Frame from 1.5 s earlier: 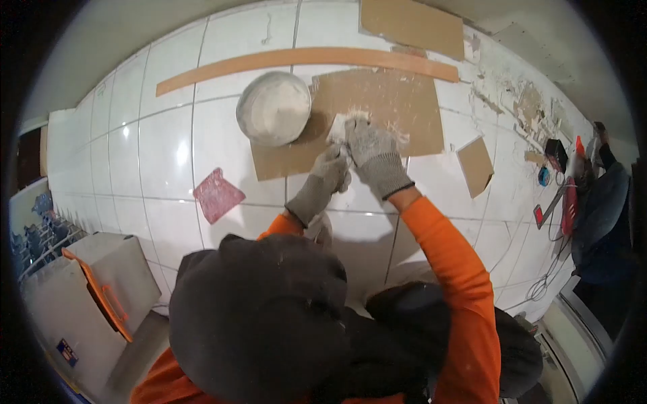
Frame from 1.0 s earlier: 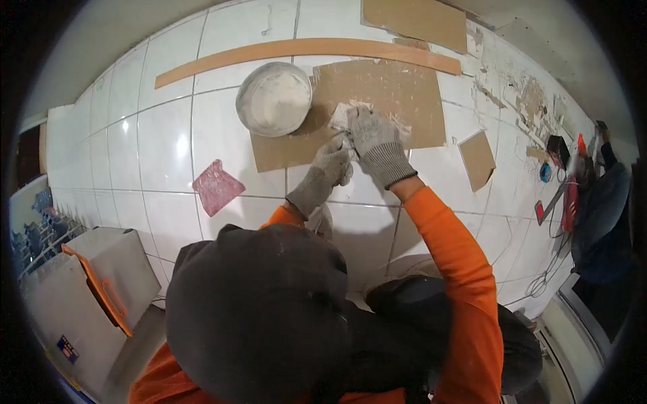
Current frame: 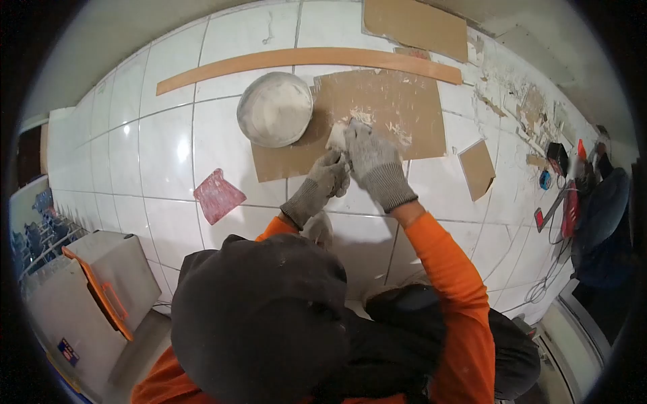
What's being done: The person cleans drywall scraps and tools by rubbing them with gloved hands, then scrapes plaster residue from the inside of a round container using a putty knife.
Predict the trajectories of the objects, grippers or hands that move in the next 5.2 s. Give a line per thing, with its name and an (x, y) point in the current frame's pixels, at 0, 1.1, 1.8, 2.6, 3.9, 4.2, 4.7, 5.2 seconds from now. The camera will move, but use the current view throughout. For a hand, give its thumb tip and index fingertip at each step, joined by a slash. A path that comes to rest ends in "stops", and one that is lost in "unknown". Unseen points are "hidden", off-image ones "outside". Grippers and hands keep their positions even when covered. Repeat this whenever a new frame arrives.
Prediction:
putty knife with handle: (341, 155) (348, 155) (327, 134) (308, 146) (219, 160) (227, 152) (223, 153) (236, 160)
square plaster-stained scraper plate: (339, 136) (348, 128) (455, 134) (460, 142) (470, 145) (473, 140) (474, 141) (468, 137)
left hand: (346, 159)/(349, 161) (353, 170)/(356, 160) (322, 159)/(325, 146) (292, 173)/(292, 139) (221, 168)/(225, 160) (226, 160)/(232, 151) (223, 163)/(228, 152) (234, 167)/(245, 166)
right hand: (356, 151)/(353, 131) (365, 140)/(366, 134) (460, 146)/(464, 150) (472, 158)/(467, 156) (480, 169)/(474, 167) (485, 163)/(478, 161) (483, 164)/(476, 159) (478, 163)/(473, 158)

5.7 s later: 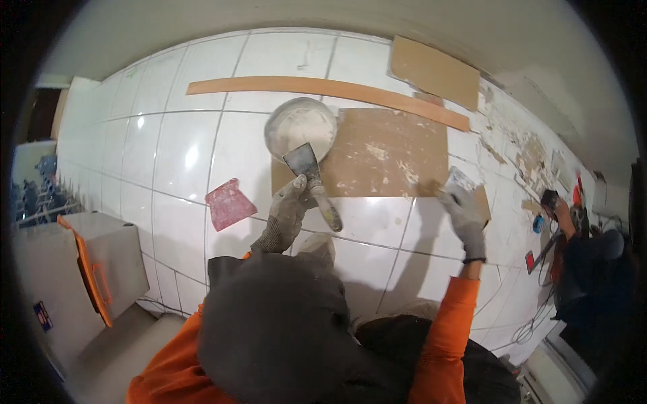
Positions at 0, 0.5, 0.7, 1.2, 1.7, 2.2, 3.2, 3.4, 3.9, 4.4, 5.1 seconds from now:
round gray plaster container: (300, 129) (300, 129) (300, 132) (298, 150) (320, 208) (321, 215) (323, 219) (326, 204) (320, 224) (326, 215) (312, 224)
putty knife with handle: (312, 180) (352, 175) (385, 171) (378, 169) (372, 202) (355, 194) (351, 219) (367, 187) (348, 222) (365, 203) (345, 237)
left hand: (299, 177)/(316, 180) (289, 155)/(290, 150) (268, 136)/(264, 132) (284, 120)/(289, 111) (324, 179)/(329, 169) (329, 182)/(326, 170) (327, 189)/(326, 176) (333, 175)/(332, 162) (321, 208)/(320, 189) (320, 203)/(317, 181) (287, 206)/(279, 183)
right hand: (442, 196)/(443, 193) (361, 206)/(356, 199) (386, 196)/(381, 191) (396, 192)/(398, 182) (388, 215)/(388, 192) (379, 211)/(369, 190) (372, 230)/(374, 218) (381, 205)/(384, 187) (361, 237)/(362, 225) (379, 219)/(382, 205) (353, 249)/(353, 236)

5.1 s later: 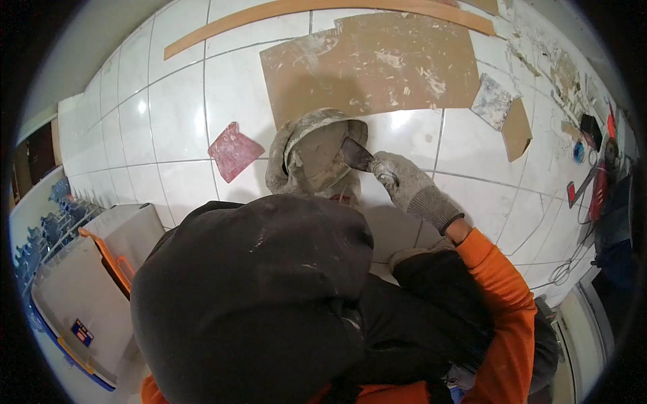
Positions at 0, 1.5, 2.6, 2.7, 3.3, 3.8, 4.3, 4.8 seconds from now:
round gray plaster container: (323, 151) (282, 40) (350, 47) (354, 51) (349, 64) (331, 33) (302, 11) (264, 22)
putty knife with handle: (368, 163) (469, 61) (433, 37) (432, 39) (405, 47) (380, 65) (331, 84) (481, 38)
left hand: (284, 136)/(273, 111) (240, 44)/(228, 33) (295, 54)/(304, 39) (299, 56)/(300, 37) (336, 38)/(333, 19) (306, 15)/outside (223, 16)/outside (204, 44)/(204, 28)
right hand: (379, 175)/(377, 160) (478, 93)/(484, 71) (405, 60)/(415, 65) (408, 66)/(420, 67) (420, 65)/(426, 51) (392, 83)/(400, 77) (345, 101)/(345, 117) (486, 67)/(486, 51)

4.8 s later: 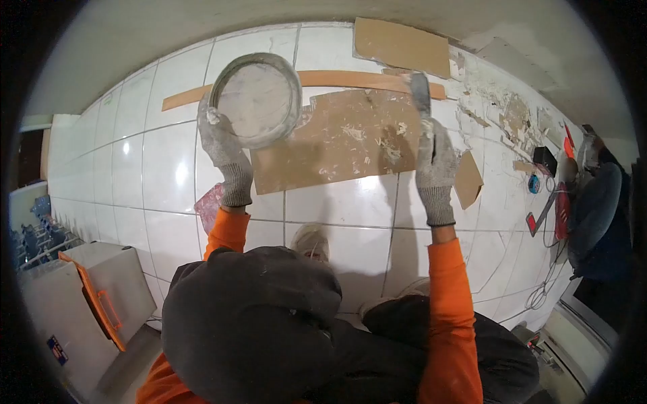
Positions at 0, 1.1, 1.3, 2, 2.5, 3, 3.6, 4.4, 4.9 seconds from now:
round gray plaster container: (256, 101) (297, 128) (304, 124) (310, 132) (306, 131) (295, 121) (280, 130) (279, 135) (273, 136)
putty knife with handle: (424, 109) (351, 140) (350, 128) (332, 163) (318, 168) (333, 137) (296, 162) (298, 166) (323, 132)
left hand: (210, 113)/(209, 97) (265, 125)/(261, 122) (280, 108)/(276, 107) (290, 132)/(285, 114) (282, 137)/(271, 116) (285, 126)/(257, 109) (252, 135)/(251, 130) (262, 159)/(255, 147) (261, 157)/(246, 148)
right hand: (427, 134)/(429, 119) (356, 155)/(360, 156) (363, 144)/(367, 138) (340, 171)/(340, 176) (329, 181)/(326, 190) (341, 148)/(347, 145) (300, 172)/(304, 176) (303, 175)/(307, 177) (328, 154)/(336, 149)

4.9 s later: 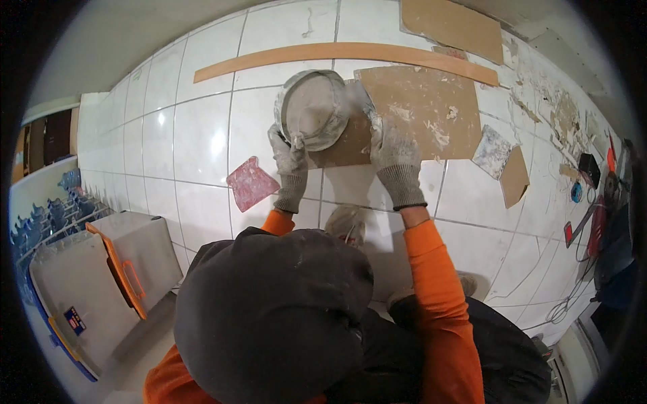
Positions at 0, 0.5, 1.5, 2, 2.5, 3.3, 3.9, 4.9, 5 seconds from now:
round gray plaster container: (313, 110) (330, 98) (308, 100) (321, 96) (314, 103) (322, 108) (323, 106) (295, 100) (289, 103)
putty knife with handle: (368, 109) (353, 111) (337, 125) (372, 103) (345, 131) (349, 129) (352, 120) (468, 118) (475, 116)
left hand: (300, 132)/(283, 121) (344, 65)/(321, 18) (296, 62)/(297, 55) (305, 71)/(307, 62) (277, 91)/(281, 80) (297, 111)/(292, 93) (296, 106)/(292, 90) (272, 105)/(256, 91) (255, 101)/(247, 90)
right hand: (373, 133)/(381, 129) (368, 143)/(373, 126) (346, 145)/(353, 136) (377, 120)/(385, 119) (347, 149)/(357, 148) (353, 149)/(361, 144) (359, 143)/(365, 135) (475, 133)/(486, 122) (480, 134)/(484, 127)

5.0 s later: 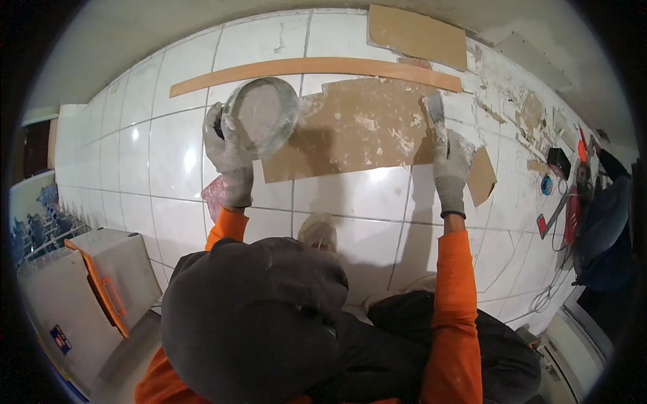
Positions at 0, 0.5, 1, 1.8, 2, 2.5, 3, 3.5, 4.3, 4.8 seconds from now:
round gray plaster container: (260, 117) (276, 130) stops
putty knife with handle: (439, 121) (436, 129) (414, 126) (349, 140) (363, 147) (362, 142) (367, 148) (349, 147) (351, 119) (363, 120)
square plaster-stained scraper plate: (468, 151) (468, 151) (468, 151) (459, 150) (460, 150) (415, 143) (426, 121) (449, 155) (377, 133) (365, 140)
left hand: (229, 115)/(222, 105) (237, 118)/(246, 115) (244, 125)/(246, 122) (353, 143)/(360, 154) (365, 150)/(372, 159) (366, 146)/(375, 150) (364, 170)/(366, 169) (350, 158)/(356, 153) (354, 144)/(334, 107) (356, 161)/(345, 126)
right hand: (444, 138)/(448, 131) (443, 144)/(429, 141) (423, 147)/(410, 141) (452, 158)/(481, 152) (449, 157)/(484, 151) (413, 156)/(417, 132) (435, 127)/(440, 115) (458, 155)/(454, 160) (380, 169)/(376, 142) (376, 165)/(366, 144)

